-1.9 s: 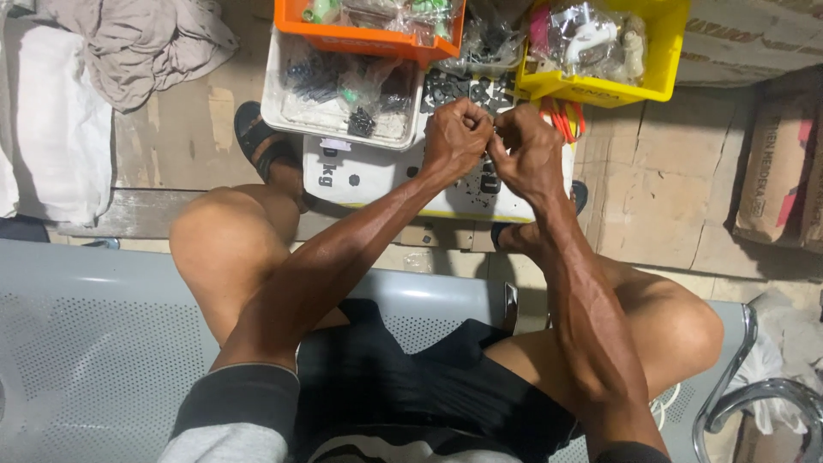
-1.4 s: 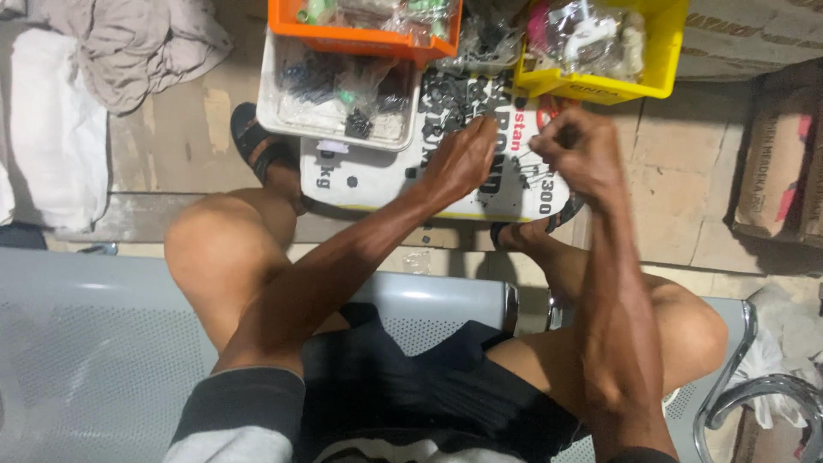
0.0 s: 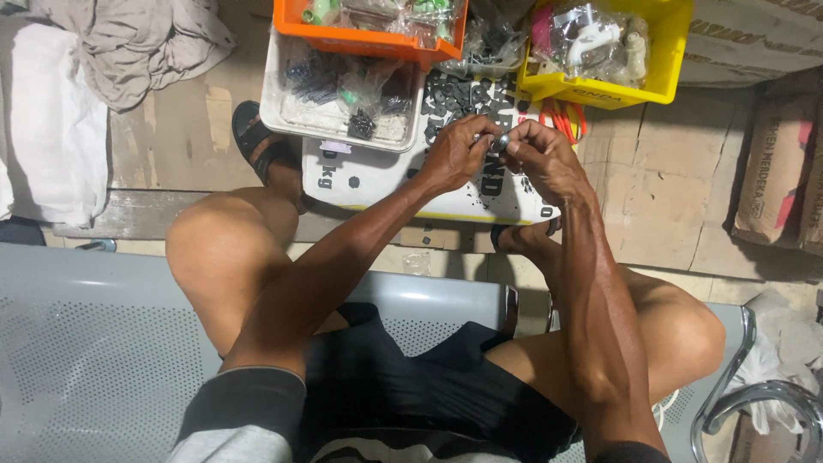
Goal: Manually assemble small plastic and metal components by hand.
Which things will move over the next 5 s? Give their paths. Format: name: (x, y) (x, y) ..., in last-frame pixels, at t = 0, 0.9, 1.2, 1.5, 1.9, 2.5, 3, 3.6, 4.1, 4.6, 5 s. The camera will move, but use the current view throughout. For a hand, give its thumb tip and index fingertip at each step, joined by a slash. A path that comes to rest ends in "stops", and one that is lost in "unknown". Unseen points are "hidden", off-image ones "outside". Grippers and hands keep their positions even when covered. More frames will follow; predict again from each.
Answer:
small silver metal fastener: (504, 140) (504, 122) (508, 131) (515, 145) (520, 151) hidden hidden hidden hidden hidden hidden
small silver metal fastener: hidden hidden hidden hidden hidden hidden (497, 128) (497, 146) (534, 137) (525, 145) hidden
left hand: (488, 139)/(500, 133) (491, 122)/(497, 119) (503, 119)/(511, 113) (481, 133)/(486, 138) (455, 152)/(460, 146) (460, 154)/(463, 150) (488, 131)/(493, 124) (488, 142)/(489, 139) (470, 152)/(471, 155) (456, 153)/(463, 148) (459, 153)/(466, 152)
right hand: (505, 147)/(506, 145) (511, 127)/(512, 117) (505, 134)/(512, 122) (510, 151)/(517, 140) (519, 154)/(517, 149) (490, 147)/(488, 138) (500, 131)/(502, 118) (496, 149)/(495, 144) (529, 146)/(537, 137) (515, 147)/(520, 139) (490, 141)/(484, 138)

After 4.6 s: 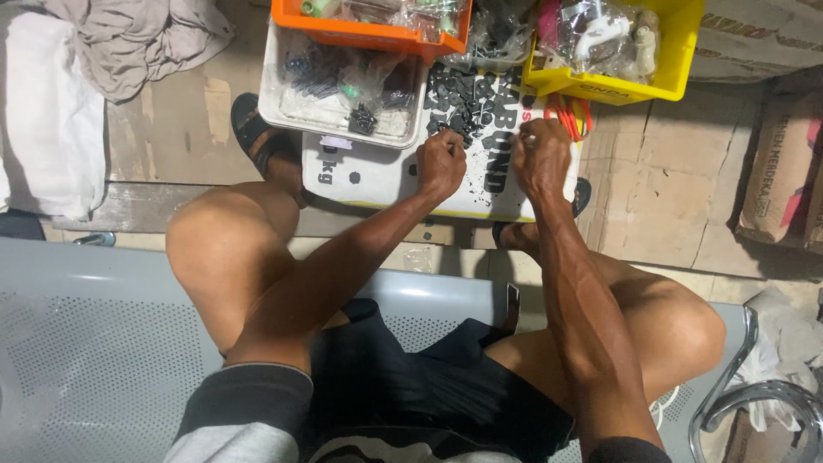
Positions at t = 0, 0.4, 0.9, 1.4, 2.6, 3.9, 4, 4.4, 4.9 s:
small silver metal fastener: hidden hidden (498, 131) (504, 121) (539, 150) hidden hidden hidden hidden
small silver metal fastener: hidden hidden hidden hidden hidden (499, 105) (505, 105) (521, 104) (522, 118)
left hand: (456, 146)/(463, 142) (460, 146)/(466, 146) (459, 141)/(467, 141) (496, 116)/(500, 113) (470, 147)/(475, 145) (485, 110)/(490, 111) (496, 103)/(502, 97) (515, 98)/(516, 100) (513, 106)/(517, 106)
right hand: (517, 140)/(522, 133) (491, 134)/(485, 131) (498, 135)/(496, 130) (507, 129)/(508, 117) (539, 154)/(540, 149) (503, 108)/(499, 114) (511, 104)/(506, 111) (533, 100)/(525, 100) (516, 119)/(527, 114)

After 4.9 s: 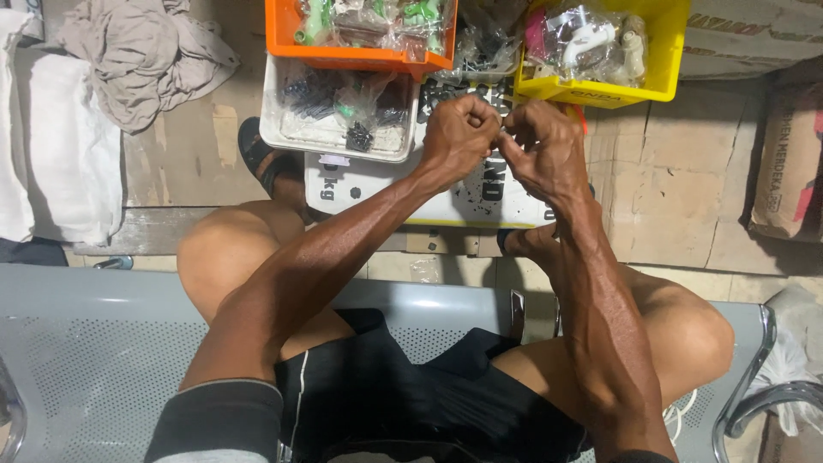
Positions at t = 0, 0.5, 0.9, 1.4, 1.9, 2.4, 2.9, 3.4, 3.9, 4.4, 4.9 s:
small silver metal fastener: (503, 132) (518, 165) hidden hidden hidden hidden hidden hidden hidden hidden hidden
small silver metal fastener: hidden hidden hidden hidden (477, 121) (507, 115) (500, 136) (499, 117) (511, 153) (519, 155) hidden
left hand: (494, 121)/(498, 121) (499, 130)/(506, 134) (460, 147)/(460, 146) (457, 163)/(460, 156) (456, 164)/(459, 154) (473, 130)/(485, 131) (482, 138)/(496, 138) (489, 116)/(495, 111) (492, 141)/(495, 145) (465, 161)/(468, 151) (446, 173)/(450, 169)
right hand: (497, 134)/(507, 129) (515, 169)/(523, 168) (526, 159)/(528, 153) (476, 134)/(480, 128) (473, 127)/(472, 124) (512, 114)/(511, 106) (506, 132)/(504, 128) (492, 130)/(496, 115) (509, 158)/(520, 152) (516, 160)/(518, 149) (473, 138)/(469, 113)

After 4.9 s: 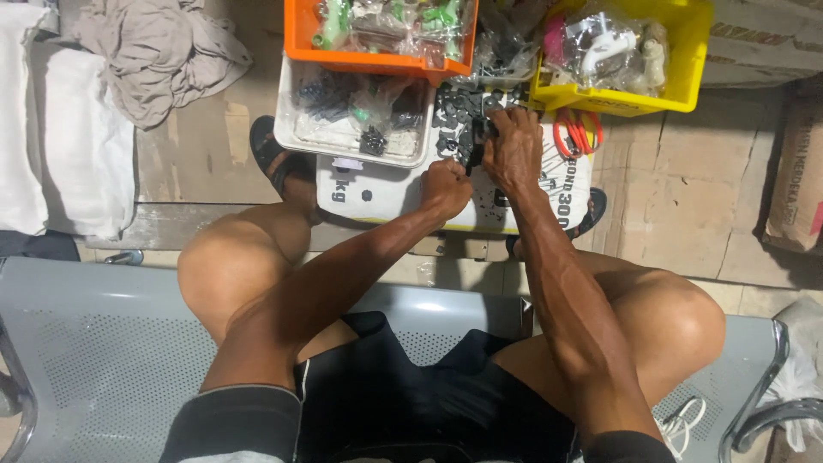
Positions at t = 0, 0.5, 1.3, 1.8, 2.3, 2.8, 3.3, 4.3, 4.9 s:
small silver metal fastener: hidden hidden (510, 130) (508, 137) (509, 125) (523, 145) hidden hidden hidden
small silver metal fastener: hidden hidden hidden hidden hidden hidden hidden (524, 114) (547, 120)
left hand: (461, 176)/(465, 172) (464, 193)/(468, 191) (493, 134)/(498, 143) (496, 136)/(502, 144) (506, 111)/(511, 110) (483, 112)/(490, 116) (474, 139)/(476, 145) (479, 158)/(491, 148) (505, 127)/(510, 132)
right hand: (491, 142)/(487, 116) (467, 146)/(466, 144) (511, 134)/(515, 122) (513, 138)/(514, 131) (508, 135)/(510, 115) (515, 153)/(528, 137) (520, 149)/(523, 147) (524, 113)/(523, 105) (553, 122)/(556, 106)

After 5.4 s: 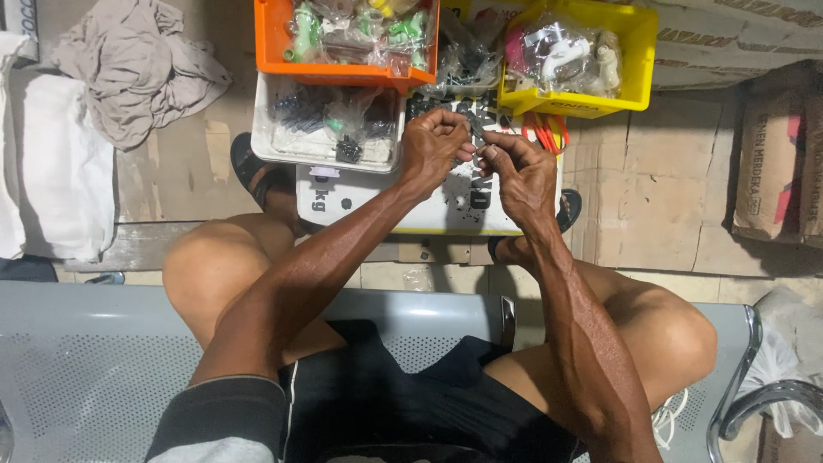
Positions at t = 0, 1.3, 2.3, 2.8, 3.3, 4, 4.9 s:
small silver metal fastener: hidden hidden hidden hidden hidden (518, 142) (471, 130)
small black washer: hidden hidden hidden (446, 171) (455, 167) (464, 139) (468, 128)
left hand: (464, 126)/(467, 123) (434, 192)/(432, 192) (436, 190)/(439, 190) (445, 174)/(451, 173) (450, 170)/(459, 165) (461, 143)/(464, 134) (465, 131)/(468, 126)
right hand: (490, 150)/(486, 139) (507, 152)/(512, 136) (497, 156)/(506, 146) (503, 150)/(503, 140) (497, 139)/(499, 138) (512, 140)/(512, 135) (477, 137)/(474, 120)

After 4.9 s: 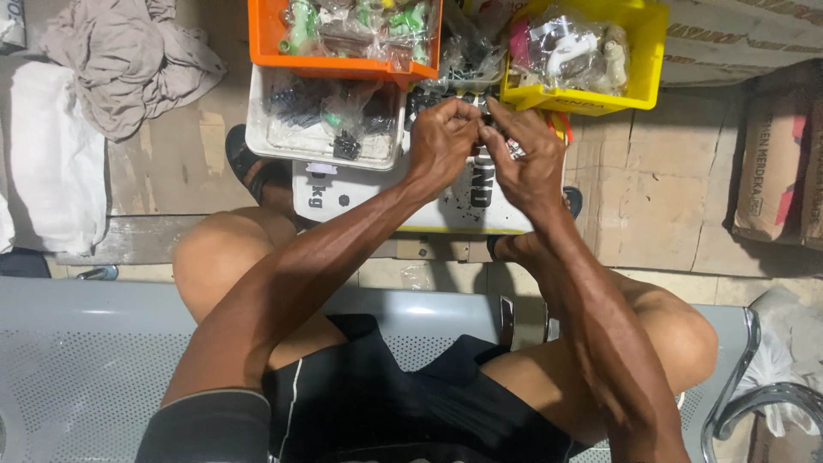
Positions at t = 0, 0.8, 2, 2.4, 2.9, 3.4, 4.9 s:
small silver metal fastener: hidden hidden (502, 141) (483, 148) (477, 146) hidden hidden
left hand: (477, 121)/(481, 115) (453, 167)/(453, 172) (468, 136)/(479, 138) (466, 122)/(467, 115) (470, 135)/(478, 134) (471, 145)/(477, 130) (464, 138)/(464, 126)
right hand: (492, 127)/(489, 109) (498, 146)/(499, 135) (505, 138)/(500, 136) (492, 149)/(485, 133) (482, 149)/(475, 139) (503, 142)/(506, 139) (494, 144)/(492, 135)

